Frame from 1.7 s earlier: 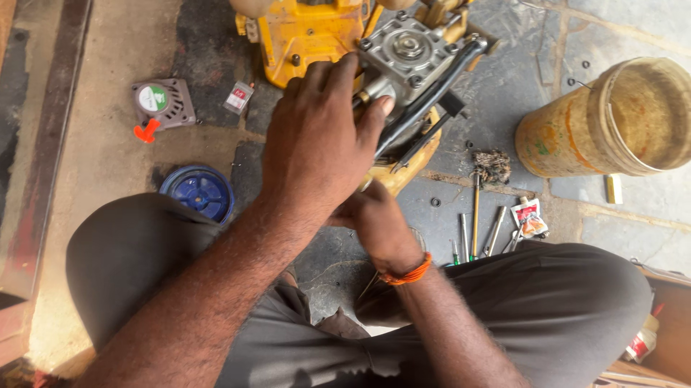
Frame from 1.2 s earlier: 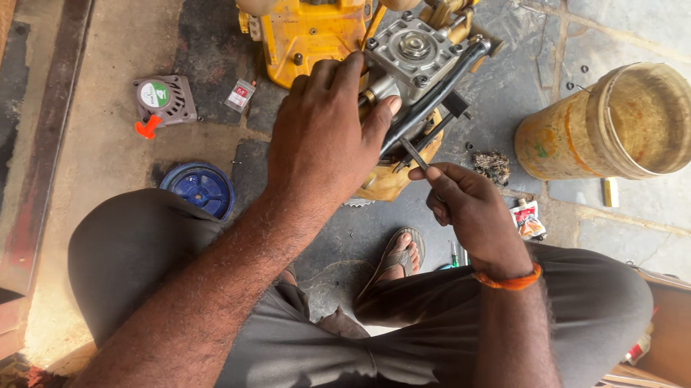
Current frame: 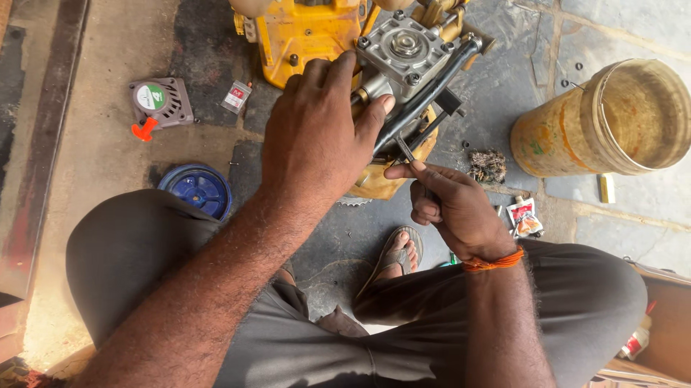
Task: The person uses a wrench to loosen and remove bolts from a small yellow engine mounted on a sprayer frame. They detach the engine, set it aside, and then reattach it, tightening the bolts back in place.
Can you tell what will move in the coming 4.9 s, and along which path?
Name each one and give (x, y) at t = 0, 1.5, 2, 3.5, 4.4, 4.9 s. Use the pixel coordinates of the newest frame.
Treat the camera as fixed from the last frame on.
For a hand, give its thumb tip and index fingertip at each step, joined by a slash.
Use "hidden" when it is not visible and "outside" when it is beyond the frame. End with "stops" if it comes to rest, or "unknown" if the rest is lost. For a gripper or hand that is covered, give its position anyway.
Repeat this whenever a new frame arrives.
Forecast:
small steel wrench: (408, 154) (409, 154) (408, 154) (416, 174) (395, 211) (362, 247)
left hand: (387, 103)/(345, 55) (389, 97)/(344, 77) (390, 98)/(348, 80) (385, 113)/(349, 85) (378, 100)/(347, 78) (381, 101)/(346, 70)
right hand: (420, 165)/(390, 176) (419, 166)/(394, 187) (424, 163)/(397, 187) (428, 191)/(413, 208) (413, 208)/(410, 209) (451, 153)/(445, 148)

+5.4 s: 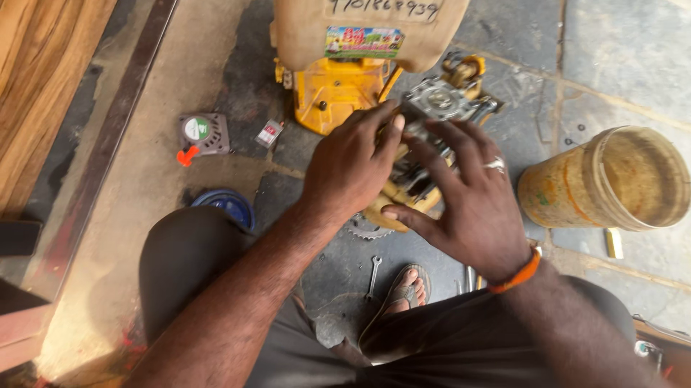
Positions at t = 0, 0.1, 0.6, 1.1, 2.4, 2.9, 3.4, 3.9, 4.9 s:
yellow engine with pump assembly: (423, 145) (423, 146) (418, 139) (403, 135) (423, 151) (412, 166) stops
left hand: (400, 124)/(389, 102) (405, 118)/(398, 100) (351, 99)/(352, 107) (318, 134)/(336, 157) (338, 128)/(331, 158) (368, 135)/(341, 138) (373, 138)/(339, 139) (331, 134)/(333, 157) (333, 128)/(330, 150)
right hand: (390, 208)/(421, 133) (379, 210)/(406, 131) (398, 196)/(402, 131) (385, 178)/(393, 121) (446, 183)/(462, 143) (381, 269)/(396, 205) (499, 167)/(517, 151) (494, 155)/(475, 145) (493, 166)/(473, 165)

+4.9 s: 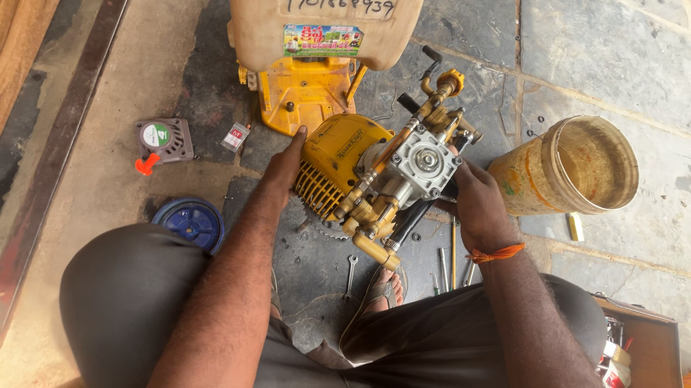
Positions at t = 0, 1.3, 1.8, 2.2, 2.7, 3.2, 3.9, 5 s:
yellow engine with pump assembly: (383, 167) (376, 177) (398, 176) (481, 160) (458, 197) (448, 225) stops
metal sprocket stand: (333, 226) (333, 226) (333, 226) (333, 226) (333, 226) (333, 226) (333, 226) (331, 200)
left hand: (299, 128)/(300, 151) (301, 127)/(312, 151) (320, 116)/(326, 137) (414, 109)/(390, 114) (434, 157)/(400, 142) (438, 198)/(403, 167) (391, 209)/(377, 180) (351, 237)/(325, 215)
right hand: (457, 159)/(439, 160) (472, 164)/(433, 190) (493, 157)/(457, 160) (578, 151)/(538, 157) (517, 211)/(488, 203) (488, 237)/(463, 239) (477, 259)/(482, 260) (448, 245)/(451, 243)

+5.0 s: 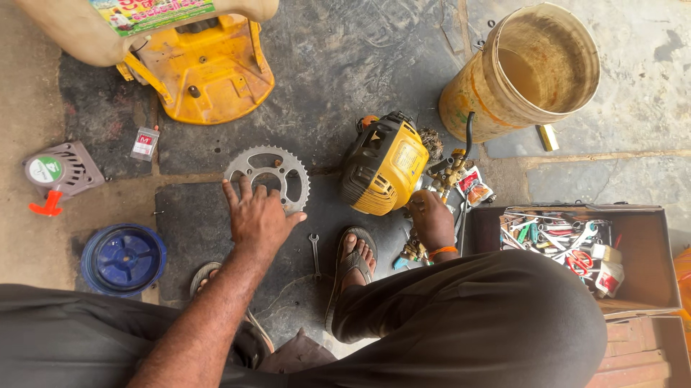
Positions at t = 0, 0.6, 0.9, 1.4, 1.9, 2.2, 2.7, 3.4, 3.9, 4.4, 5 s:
metal sprocket stand: (267, 185) (225, 165) (112, 178) (62, 211) stops
left hand: (302, 217)/(270, 201) (267, 197)/(235, 169) (179, 199)/(129, 183) (107, 148)/(52, 122) (157, 196)/(154, 192) (171, 182)/(162, 194) unknown
right hand: (407, 197)/(411, 194) (527, 146)/(508, 146) (520, 157)/(498, 152) (444, 189)/(433, 187) (546, 185)/(532, 174) (525, 265)/(519, 249) (519, 292)/(516, 274) (477, 272)/(481, 254) unknown

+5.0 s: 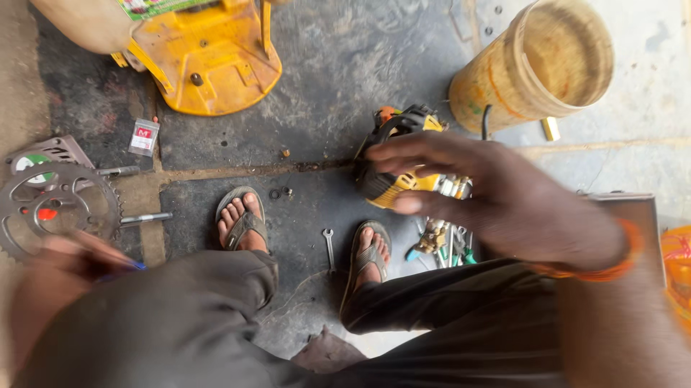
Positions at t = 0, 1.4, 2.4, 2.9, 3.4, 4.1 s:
yellow engine with pump assembly: (410, 178) (410, 178) (410, 178) (413, 170) (410, 172) (382, 148)
left hand: (121, 242)/(125, 242) (351, 219)/(341, 222) (387, 248)/(374, 247) (442, 244)/(418, 229) (419, 248)/(403, 235) (358, 206)/(354, 203)
right hand: (404, 206)/(378, 150) (462, 228)/(465, 226) (395, 248)/(401, 245) (425, 248)/(422, 247) (452, 237)/(446, 241) (464, 181)/(455, 175)

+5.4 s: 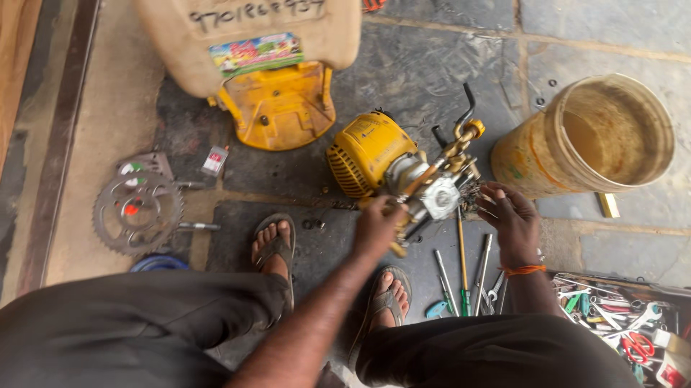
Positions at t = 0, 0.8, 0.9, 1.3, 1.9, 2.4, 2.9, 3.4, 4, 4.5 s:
yellow engine with pump assembly: (399, 172) (391, 165) (388, 163) (370, 170) (359, 177) (359, 179) (360, 182) (362, 179) (361, 175) (364, 216)
left hand: (405, 206)/(399, 204) (416, 188)/(412, 187) (407, 186)/(405, 185) (396, 189)/(393, 184) (380, 183)/(375, 189) (326, 142)/(318, 145) (345, 114)/(344, 117) (346, 113)/(351, 122) (346, 96)/(351, 100) (328, 163)/(325, 154)
right hand: (500, 193)/(490, 185) (498, 204)/(481, 200) (511, 207)/(494, 201) (548, 215)/(532, 191) (461, 216)/(447, 209) (418, 280)/(429, 268) (412, 266)/(430, 241) (436, 217)/(420, 218) (430, 241)/(403, 235) (435, 244)/(417, 237)

